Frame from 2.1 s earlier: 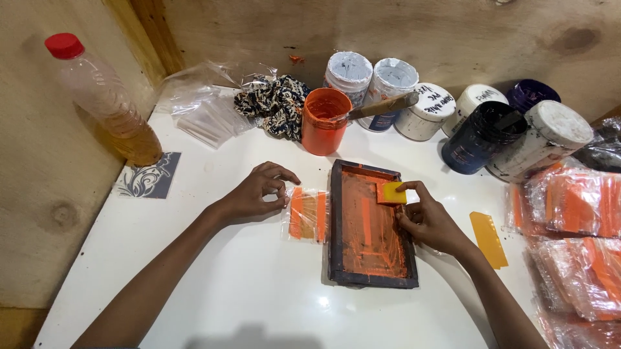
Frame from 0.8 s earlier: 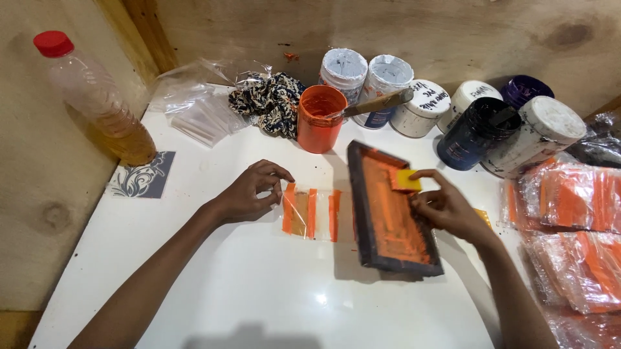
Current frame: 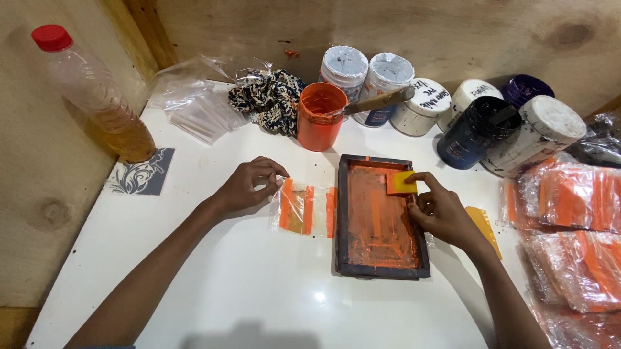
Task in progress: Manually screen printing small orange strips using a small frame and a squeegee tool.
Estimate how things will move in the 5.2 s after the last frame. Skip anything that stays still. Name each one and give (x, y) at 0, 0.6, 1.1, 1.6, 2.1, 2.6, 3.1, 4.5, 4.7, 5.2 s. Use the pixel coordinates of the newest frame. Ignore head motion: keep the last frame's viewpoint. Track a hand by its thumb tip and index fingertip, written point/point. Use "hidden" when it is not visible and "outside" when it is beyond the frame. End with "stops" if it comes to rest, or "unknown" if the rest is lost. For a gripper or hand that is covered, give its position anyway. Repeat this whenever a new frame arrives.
small yellow squeegee: (402, 183) (401, 185) (400, 186) (399, 185) (396, 181) (382, 170) (381, 181) (372, 237) (377, 233) (367, 172)
clear plastic strip with orange stripes: (313, 210) (314, 210) (303, 234) stops
left hand: (280, 183)/(271, 195) (279, 184)/(268, 195) (284, 182)/(278, 181) (349, 225)/(359, 167) (355, 226)/(356, 162) (354, 224)/(352, 161) (356, 219)/(350, 160) (354, 217)/(348, 166) (350, 218)/(348, 168) (353, 222)/(347, 168)
right hand: (413, 207)/(408, 180) (413, 209)/(408, 183) (409, 198)/(413, 175) (401, 189)/(408, 173) (400, 182)/(405, 170) (393, 173)/(389, 165) (392, 184)/(384, 184) (386, 234)/(374, 235) (389, 231)/(380, 227) (376, 174)/(372, 171)

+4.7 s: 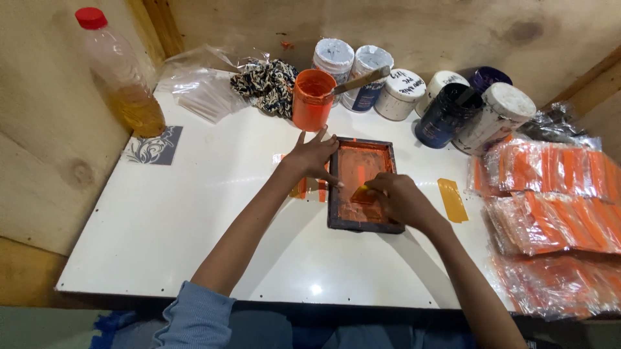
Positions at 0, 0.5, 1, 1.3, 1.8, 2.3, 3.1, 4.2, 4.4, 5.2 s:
small yellow squeegee: (363, 193) (355, 144) (354, 176) (354, 191) (354, 194) (362, 206) (374, 192) (361, 185) (360, 175) (381, 143)
left hand: (340, 185)/(339, 143) (343, 187)/(337, 143) (338, 176)/(335, 150) (341, 178)/(333, 157) (338, 178)/(330, 166) (341, 182)/(331, 169) (346, 214)/(336, 165) (344, 225)/(335, 168) (345, 224)/(336, 167) (316, 182)/(308, 145)
right hand: (373, 191)/(366, 188) (362, 145)/(360, 143) (364, 172)/(357, 172) (366, 188)/(359, 188) (367, 193)/(356, 189) (369, 201)/(358, 197) (379, 188)/(371, 172) (362, 187)/(361, 176) (361, 175)/(360, 165) (386, 141)/(391, 133)

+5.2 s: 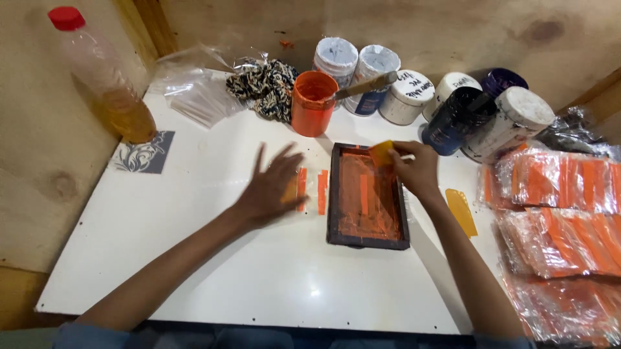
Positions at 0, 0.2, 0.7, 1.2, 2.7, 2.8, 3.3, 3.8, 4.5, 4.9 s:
small dark screen printing frame: (367, 196) (367, 196) (367, 196) (362, 196) (375, 190) (380, 187) (405, 180) (385, 195) stops
small yellow squeegee: (381, 154) (392, 161) (387, 167) (388, 171) (393, 167) (396, 165) (428, 156) (409, 169) (407, 168) (404, 168)
clear plastic strip with orange stripes: (311, 191) (311, 191) (311, 191) (301, 190) (309, 186) (313, 187) (321, 185) (319, 184) (325, 188) (325, 188)
left hand: (312, 199)/(303, 158) (267, 159)/(263, 154) (265, 171)/(262, 183) (261, 181)/(257, 185) (261, 181)/(258, 184) (261, 180)/(258, 184) (262, 175)/(257, 180) (260, 177)/(257, 183) (259, 164)/(250, 169) (327, 211)/(330, 181)
right hand: (387, 152)/(392, 144) (398, 160)/(402, 155) (393, 171)/(404, 152) (393, 189)/(391, 158) (397, 185)/(393, 157) (400, 185)/(396, 157) (428, 174)/(428, 147) (415, 188)/(410, 160) (411, 191)/(413, 153) (403, 169)/(415, 164)

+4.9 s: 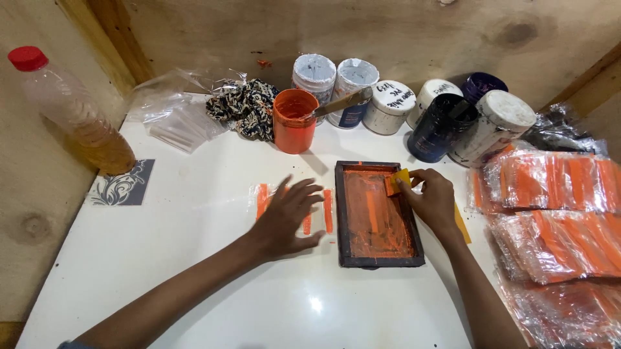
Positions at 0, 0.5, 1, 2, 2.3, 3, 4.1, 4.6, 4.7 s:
small yellow squeegee: (398, 181) (393, 174) (381, 175) (372, 205) (395, 178) (391, 167) (371, 169) (365, 199) (367, 206)
left hand: (321, 232)/(322, 202) (356, 235)/(348, 172) (355, 237)/(348, 171) (354, 239)/(348, 173) stops
right hand: (397, 182)/(409, 176) (398, 173)/(402, 164) (388, 173)/(385, 168) (383, 205)/(376, 202) (394, 181)/(399, 175) (391, 172)/(393, 167) (375, 174)/(374, 164) (377, 198)/(369, 193) (379, 205)/(372, 200)

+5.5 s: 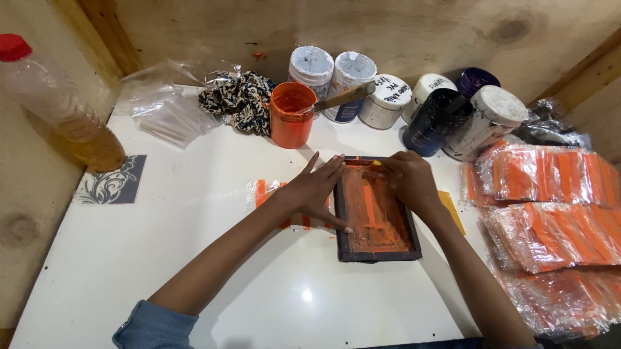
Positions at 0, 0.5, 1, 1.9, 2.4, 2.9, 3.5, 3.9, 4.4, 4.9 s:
small yellow squeegee: (376, 167) (367, 187) (366, 223) (373, 203) (377, 210) (379, 227) (370, 215) (368, 196) (367, 172) (389, 175)
right hand: (381, 168)/(381, 160) (372, 186)/(370, 185) (379, 222)/(369, 219) (386, 205)/(375, 201) (385, 210)/(381, 195) (382, 228)/(380, 213) (373, 212)/(371, 203) (372, 193)/(370, 186) (369, 169)/(372, 161) (387, 172)/(400, 165)

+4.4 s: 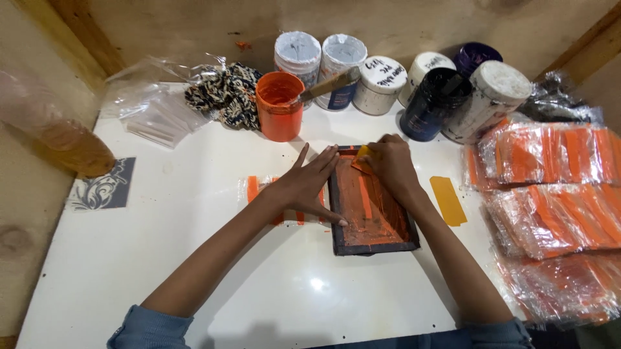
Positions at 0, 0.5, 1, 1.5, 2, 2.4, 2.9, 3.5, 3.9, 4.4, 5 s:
small dark screen printing frame: (372, 200) (372, 200) (372, 200) (369, 197) (372, 193) (374, 192) (380, 188) (389, 181) (400, 172) (377, 181) (374, 184)
small yellow squeegee: (362, 159) (385, 162) (384, 163) (385, 162) (389, 162) (390, 162) (392, 161) (403, 147) (412, 142) (395, 149) (391, 151)
clear plastic strip with orange stripes: (305, 217) (305, 217) (305, 217) (282, 202) (290, 198) (296, 197) (299, 197) (293, 190) (302, 191) (294, 190) (292, 191)
left hand: (348, 227)/(339, 156) (241, 161)/(242, 161) (238, 186)/(238, 190) (236, 193)/(230, 199) (237, 193)/(229, 199) (238, 193)/(230, 199) (236, 192)/(227, 200) (208, 174)/(212, 185) (302, 222)/(301, 200) (331, 247)/(325, 212) (311, 217)/(312, 191)
right hand: (364, 157)/(367, 148) (383, 158)/(397, 150) (391, 175)/(400, 148) (393, 180)/(392, 151) (398, 182)/(392, 155) (400, 182)/(393, 155) (401, 180)/(395, 154) (413, 170)/(407, 143) (421, 164)/(418, 137) (406, 170)/(398, 143) (404, 169)/(393, 145)

